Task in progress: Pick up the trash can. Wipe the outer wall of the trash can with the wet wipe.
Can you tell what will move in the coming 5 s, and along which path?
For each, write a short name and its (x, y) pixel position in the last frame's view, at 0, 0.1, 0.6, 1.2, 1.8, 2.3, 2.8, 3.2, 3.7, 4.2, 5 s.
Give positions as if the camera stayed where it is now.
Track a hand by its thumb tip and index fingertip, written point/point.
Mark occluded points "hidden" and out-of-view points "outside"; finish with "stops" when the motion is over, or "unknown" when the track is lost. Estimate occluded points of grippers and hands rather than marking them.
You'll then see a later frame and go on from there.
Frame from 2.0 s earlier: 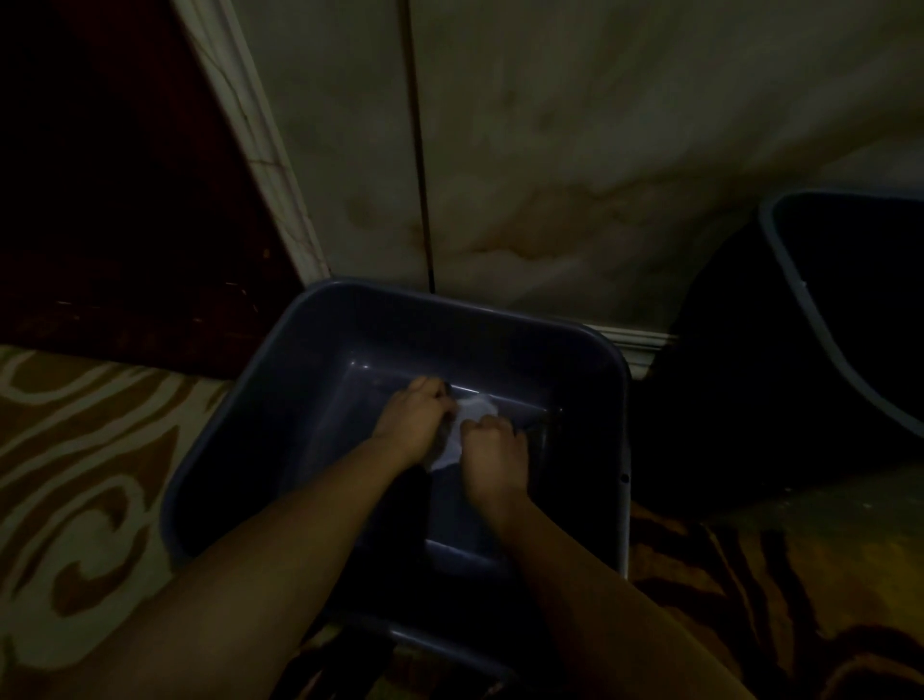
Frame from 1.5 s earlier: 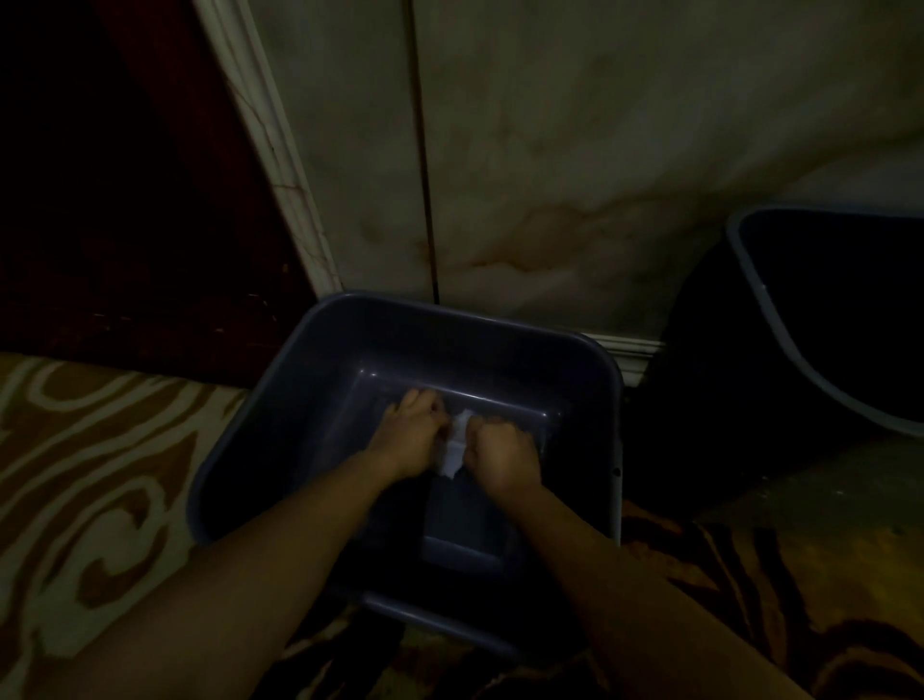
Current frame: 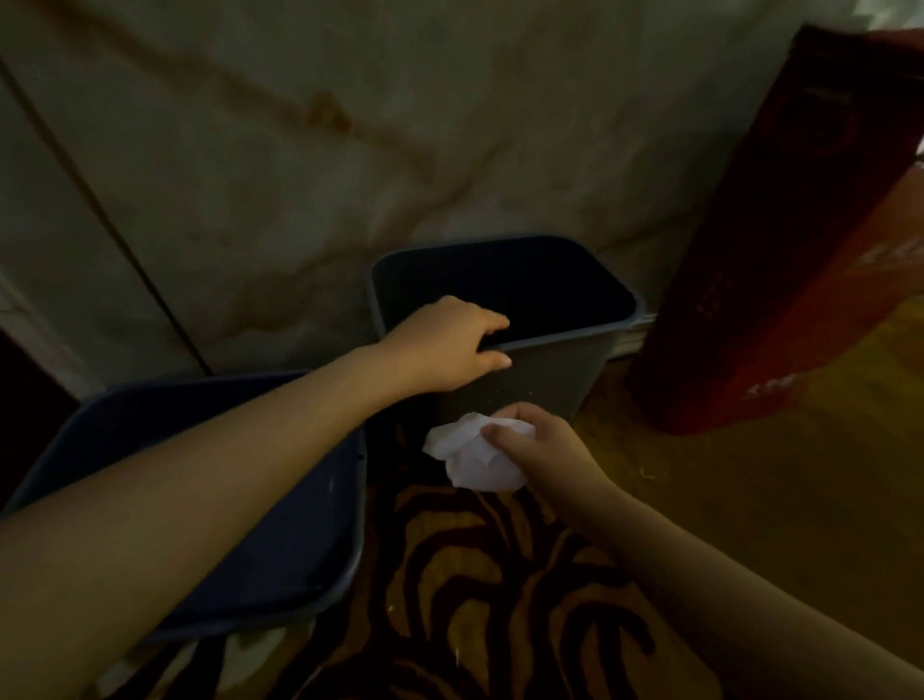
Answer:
white wet wipe: (479, 452) (489, 460) (664, 341) (584, 310) (591, 351) (680, 464) (560, 301) (689, 429) (574, 378) (683, 421) (685, 340)
gray plastic trash can: (505, 346) (503, 351) (522, 414) (535, 404) (523, 400) (524, 398) (520, 402) (523, 400) (532, 406) (553, 388) (570, 408)
left hand: (509, 354)/(513, 313) (515, 358)/(513, 345) (545, 305)/(540, 318) (532, 323)/(541, 338) (530, 326)/(542, 331) (532, 325)/(544, 328) (541, 323)/(554, 327) (556, 321)/(565, 326) (556, 315)/(571, 318) (611, 409)/(601, 317) (680, 298)/(672, 293)
right hand: (479, 424)/(477, 425) (496, 430)/(488, 418) (685, 326)/(654, 330) (575, 333)/(588, 293) (588, 370)/(591, 332) (674, 480)/(678, 450) (559, 323)/(562, 289) (686, 435)/(671, 428) (561, 417)/(569, 372) (681, 451)/(689, 425) (672, 379)/(695, 335)

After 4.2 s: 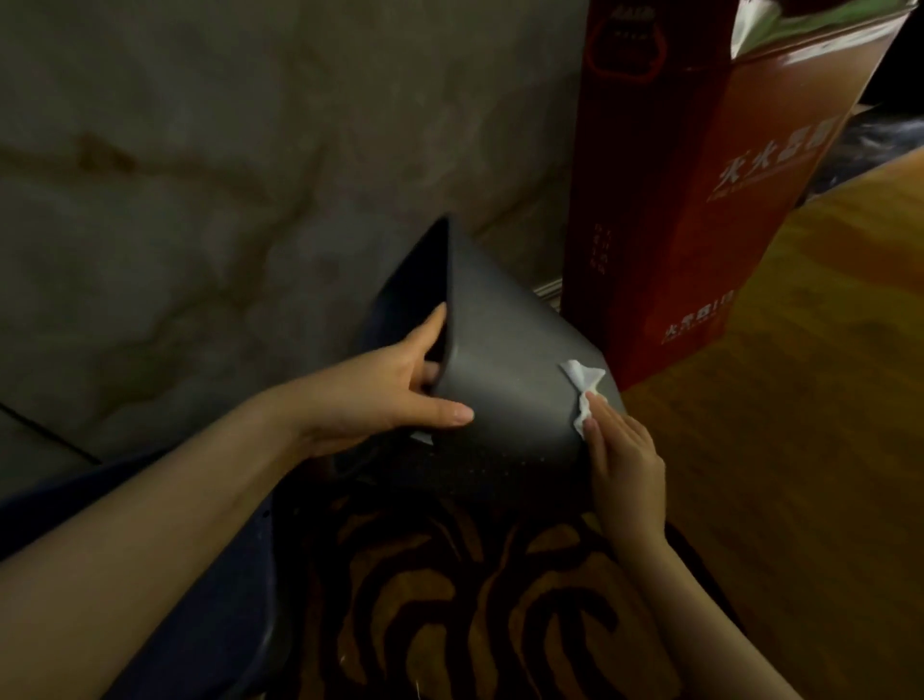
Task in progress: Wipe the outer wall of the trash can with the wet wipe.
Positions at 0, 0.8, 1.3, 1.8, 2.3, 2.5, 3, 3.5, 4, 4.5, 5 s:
white wet wipe: (583, 390) (532, 316) (569, 394) (495, 327) (731, 480) (688, 454) (676, 446) (620, 447) (759, 523) (667, 373) (738, 435)
gray plastic trash can: (476, 378) (486, 396) (469, 448) (483, 462) (538, 483) (563, 472) (566, 457) (601, 473) (588, 462) (608, 471) (604, 466)
left hand: (470, 412)/(458, 308) (514, 273)/(512, 267) (510, 269)/(491, 256) (492, 267)/(524, 276) (532, 283)/(549, 311) (558, 279)/(574, 304) (560, 277)/(584, 295) (602, 267)/(622, 279) (635, 269)/(619, 276) (632, 273)/(656, 299) (635, 275)/(653, 290)
right hand: (586, 422)/(591, 393) (527, 362)/(541, 309) (570, 414)/(578, 357) (488, 352)/(506, 287) (721, 516)/(741, 481) (676, 479)/(704, 423) (665, 504)/(688, 439) (587, 521)/(626, 436) (739, 568)/(772, 525) (657, 415)/(681, 342) (755, 441)/(733, 410)

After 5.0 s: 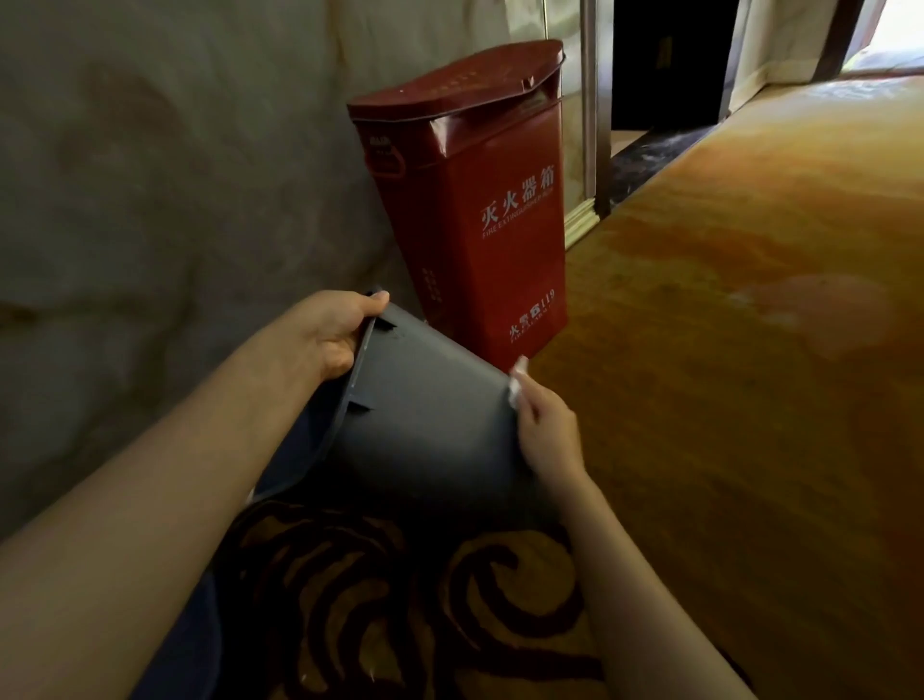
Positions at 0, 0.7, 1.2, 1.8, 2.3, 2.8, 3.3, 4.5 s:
white wet wipe: (515, 382) (466, 414) (463, 395) (309, 380) (509, 427) (313, 417) (494, 453) (494, 467)
gray plastic trash can: (411, 421) (430, 404) (413, 396) (378, 494) (369, 487) (378, 485) (362, 488) (384, 441)
left hand: (395, 300)/(401, 306) (426, 275)/(431, 288) (382, 347)/(409, 356) (302, 332)/(325, 356) (331, 320)/(342, 342) (333, 320)/(341, 333) (338, 364)/(360, 362) (312, 415)/(330, 393)
right hand: (521, 382)/(512, 368) (454, 452)/(471, 404) (457, 418)/(475, 369) (302, 433)/(305, 369) (506, 451)/(524, 402) (310, 478)/(307, 415) (493, 475)/(505, 441) (491, 490)/(498, 454)

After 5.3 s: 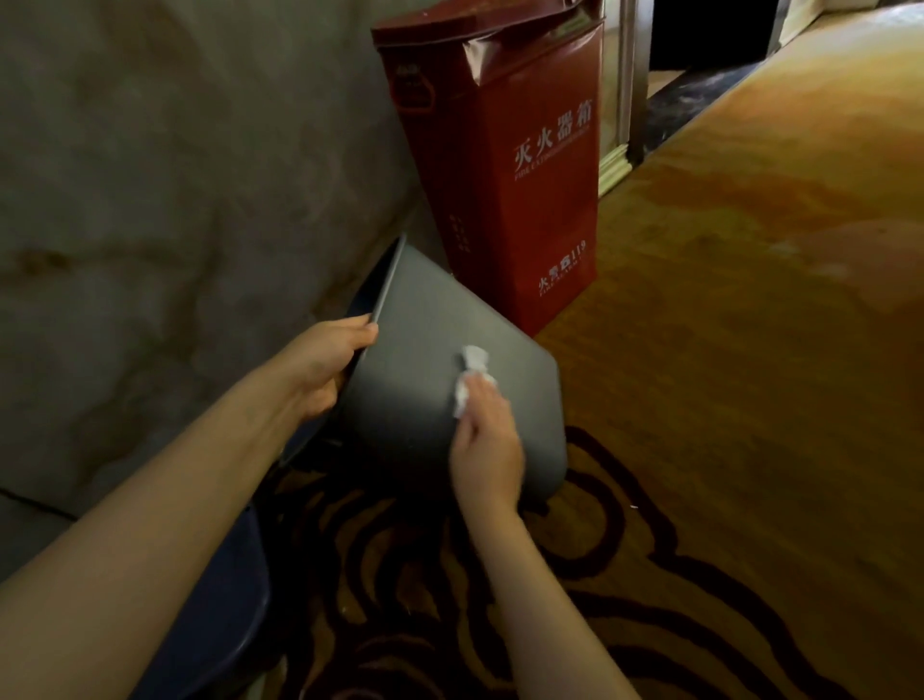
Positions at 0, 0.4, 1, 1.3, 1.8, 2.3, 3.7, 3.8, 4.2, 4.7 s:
white wet wipe: (471, 375) (563, 421) (371, 356) (381, 329) (455, 319) (539, 361) (432, 305) (423, 309) (531, 341) (550, 333)
gray plastic trash can: (430, 380) (444, 375) (433, 437) (425, 418) (438, 402) (437, 392) (468, 386) (467, 381) (462, 353) (460, 351)
left hand: (381, 331)/(400, 319) (395, 321)/(404, 311) (373, 289)/(394, 310) (370, 284)/(400, 312) (386, 266)/(403, 284) (393, 248)/(408, 272) (423, 235)/(435, 261) (415, 235)/(425, 256) (412, 243)/(428, 251) (412, 263)/(421, 246)
right hand: (467, 407)/(468, 371) (562, 435)/(555, 420) (362, 398)/(373, 334) (375, 353)/(386, 290) (451, 352)/(461, 303) (533, 378)/(546, 338) (418, 342)/(440, 283) (403, 346)/(429, 286) (516, 352)/(544, 315) (547, 330)/(563, 300)

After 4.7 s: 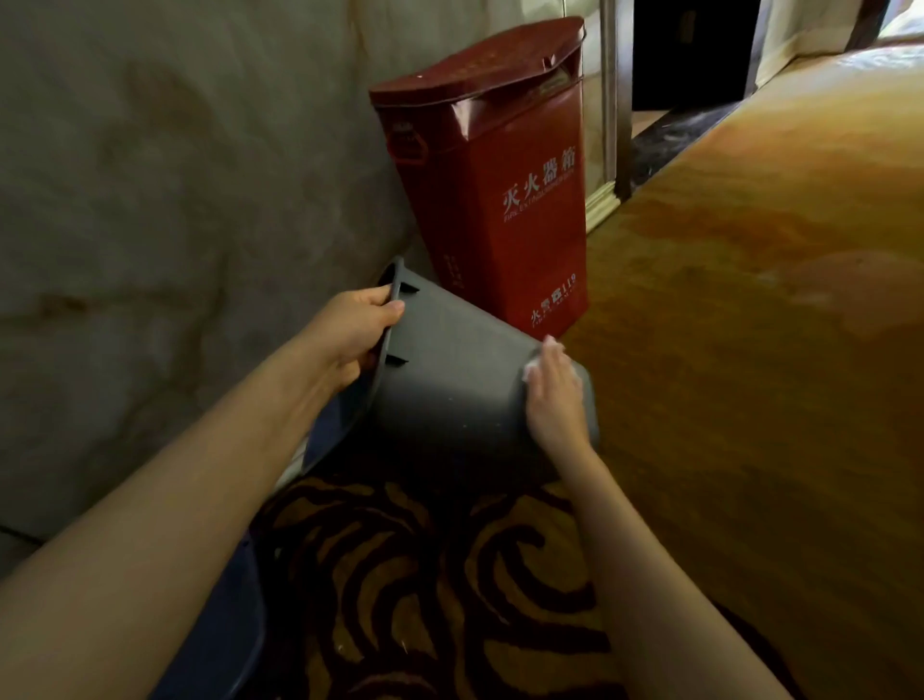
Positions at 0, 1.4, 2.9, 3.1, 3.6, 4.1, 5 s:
white wet wipe: (539, 367) (370, 357) (418, 351) (368, 314) (512, 402) (499, 458) (366, 381)
gray plastic trash can: (450, 387) (419, 419) (381, 419) (387, 418) (401, 397) (394, 390) (391, 390)
left hand: (404, 305)/(414, 288) (357, 292)/(373, 290) (334, 343)/(356, 336) (346, 329)/(370, 317) (376, 292)/(396, 299) (348, 283)/(360, 284) (349, 302)/(366, 295)
right hand: (534, 364)/(550, 335) (351, 390)/(369, 325) (423, 366)/(430, 321) (363, 346)/(371, 296) (507, 411)/(526, 381) (494, 463)/(520, 440) (361, 415)/(364, 367)

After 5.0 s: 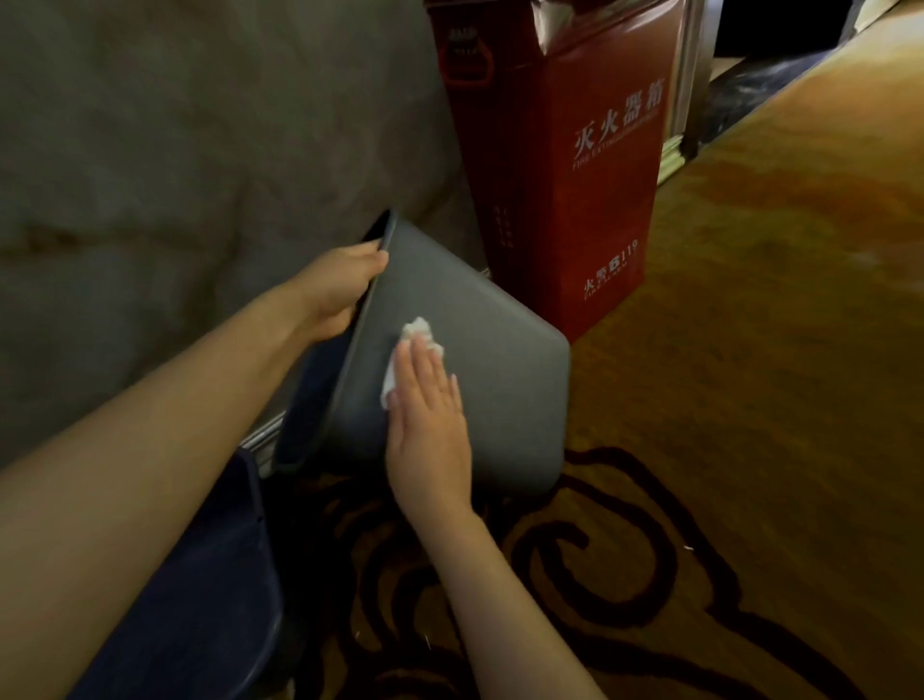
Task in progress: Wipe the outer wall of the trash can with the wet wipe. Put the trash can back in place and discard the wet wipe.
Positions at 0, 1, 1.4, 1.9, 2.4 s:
white wet wipe: (407, 354) (484, 447) (418, 420) (340, 338) (272, 416)
gray plastic trash can: (430, 364) (442, 357) (380, 388) (356, 398) (320, 349)
left hand: (388, 255)/(407, 249) (393, 343)/(387, 333) (333, 387)/(338, 381) (318, 433)/(328, 417) (129, 412)/(135, 399)
right hand: (398, 394)/(404, 336) (474, 460)/(492, 427) (414, 420)/(425, 380) (348, 338)/(339, 327) (280, 349)/(277, 313)

